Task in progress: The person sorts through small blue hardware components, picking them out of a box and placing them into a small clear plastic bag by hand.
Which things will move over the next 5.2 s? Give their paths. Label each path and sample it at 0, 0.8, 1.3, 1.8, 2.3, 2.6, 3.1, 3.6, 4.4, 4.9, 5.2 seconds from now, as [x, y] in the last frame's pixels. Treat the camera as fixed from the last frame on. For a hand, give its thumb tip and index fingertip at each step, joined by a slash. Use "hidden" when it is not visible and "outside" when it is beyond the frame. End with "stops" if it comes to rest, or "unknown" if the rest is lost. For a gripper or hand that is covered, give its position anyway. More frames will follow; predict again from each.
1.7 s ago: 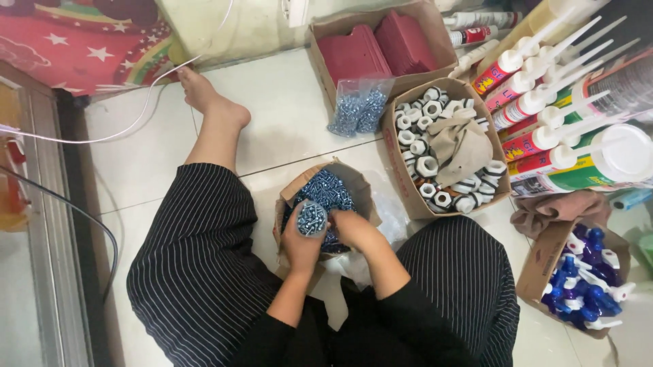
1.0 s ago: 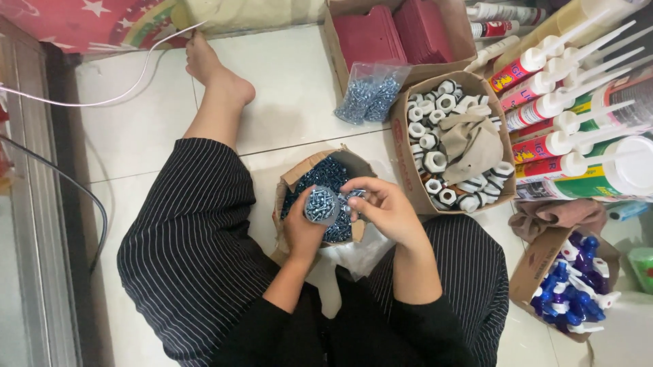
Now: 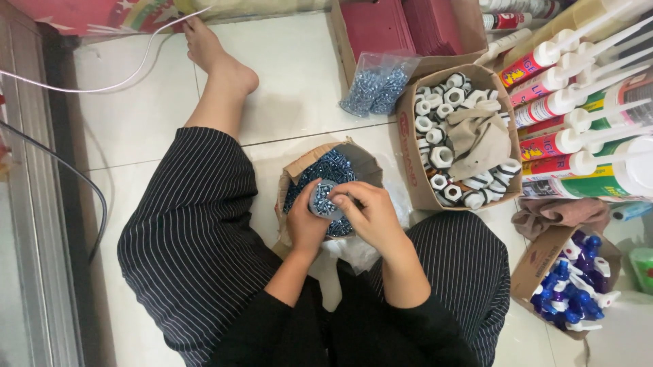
clear plastic bag full of blue screws: [325, 200] [326, 201] [322, 191] [391, 141] [397, 101] [396, 93] [396, 88] [418, 75] [433, 127] stops
left hand: [337, 211]/[321, 180] [336, 212]/[321, 180] [331, 203]/[317, 173] [379, 202]/[358, 163] [354, 181]/[346, 153] [349, 177]/[342, 153] [347, 179]/[341, 155] [344, 182]/[340, 161] [338, 191]/[335, 172] [330, 200]/[328, 184] [370, 222]/[355, 184]
right hand: [335, 195]/[328, 196] [345, 201]/[323, 190] [307, 216]/[330, 180] [426, 132]/[417, 111] [413, 75]/[403, 79] [411, 61]/[404, 57] [372, 131]/[368, 114] [385, 118]/[386, 93] [388, 174]/[385, 171] [412, 189]/[409, 182] [409, 199]/[423, 194]

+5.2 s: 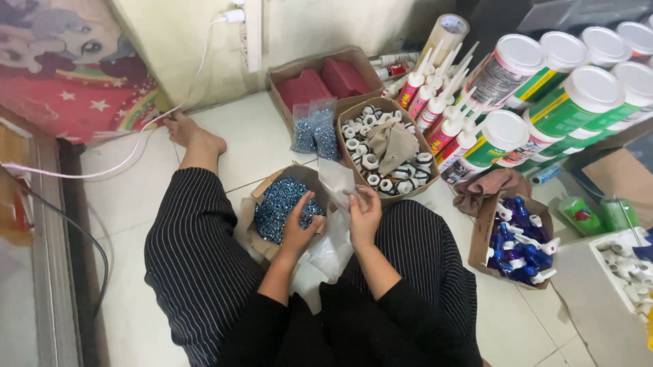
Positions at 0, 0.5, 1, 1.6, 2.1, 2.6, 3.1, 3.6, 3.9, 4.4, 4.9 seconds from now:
small clear plastic bag: [337, 181] [321, 197] [296, 221] [304, 225] [295, 216] [299, 226] [300, 221] [300, 224] [301, 224] [302, 217] [292, 210]
left hand: [324, 220]/[310, 192] [306, 219]/[289, 189] [301, 223]/[294, 195] [292, 236]/[296, 210] [283, 220]/[294, 211] [284, 225]/[292, 225] [290, 225]/[298, 208] [298, 227]/[297, 209] [301, 229]/[300, 212] [296, 226]/[296, 208] [279, 216]/[282, 199]
right hand: [350, 196]/[360, 191] [344, 197]/[350, 193] [304, 234]/[308, 236] [320, 221]/[322, 225] [305, 220]/[300, 196] [312, 204]/[306, 200] [310, 208]/[301, 206] [301, 211]/[293, 208] [297, 209]/[290, 209] [304, 208]/[291, 196] [317, 240]/[322, 237]

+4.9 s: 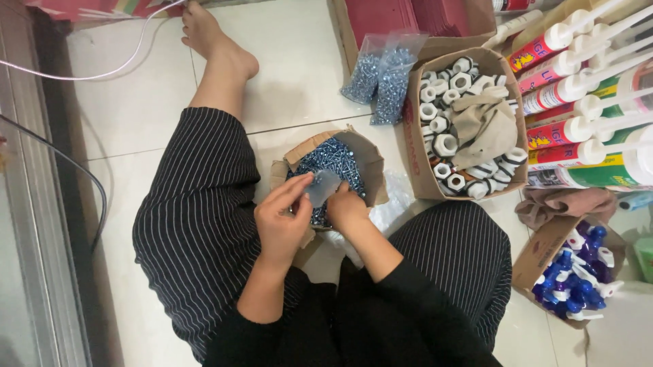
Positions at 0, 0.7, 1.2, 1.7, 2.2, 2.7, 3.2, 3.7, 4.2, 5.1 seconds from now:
small clear plastic bag: [322, 189] [333, 194] [326, 189] [326, 186] [334, 191] [339, 198] [341, 203] [340, 203] [327, 189] [332, 190]
left hand: [304, 194]/[311, 174] [318, 201]/[326, 181] [311, 198]/[314, 175] [312, 193]/[316, 174] [318, 197]/[322, 178] [330, 206]/[337, 185] [335, 207]/[340, 187] [334, 207]/[335, 186] [311, 197]/[313, 174] [318, 198]/[320, 175]
right hand: [338, 202]/[344, 197] [359, 182]/[356, 177] [370, 157]/[360, 147] [331, 199]/[337, 201] [368, 167]/[359, 164] [350, 189]/[345, 185] [342, 193]/[344, 190] [357, 187]/[337, 188] [352, 177]/[350, 159] [366, 169]/[355, 169]

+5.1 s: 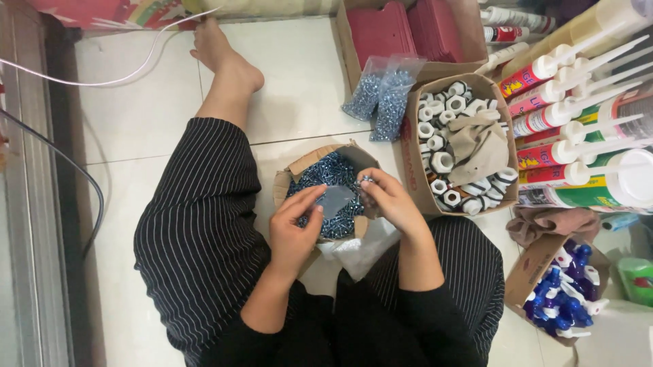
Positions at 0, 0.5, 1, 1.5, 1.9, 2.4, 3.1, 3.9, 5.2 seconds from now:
left hand: [320, 209]/[323, 187] [331, 215]/[335, 191] [335, 216]/[335, 193] [325, 213]/[327, 190] [311, 203]/[311, 180] [324, 210]/[325, 188] [332, 213]/[334, 191] [327, 213]/[327, 191] [325, 212]/[326, 189]
right hand: [365, 182]/[355, 182] [350, 203]/[340, 194] [335, 208]/[327, 200] [374, 178]/[350, 179] [332, 218]/[335, 209] [349, 199]/[346, 192] [347, 201]/[340, 193] [352, 198]/[335, 191] [371, 174]/[362, 166]

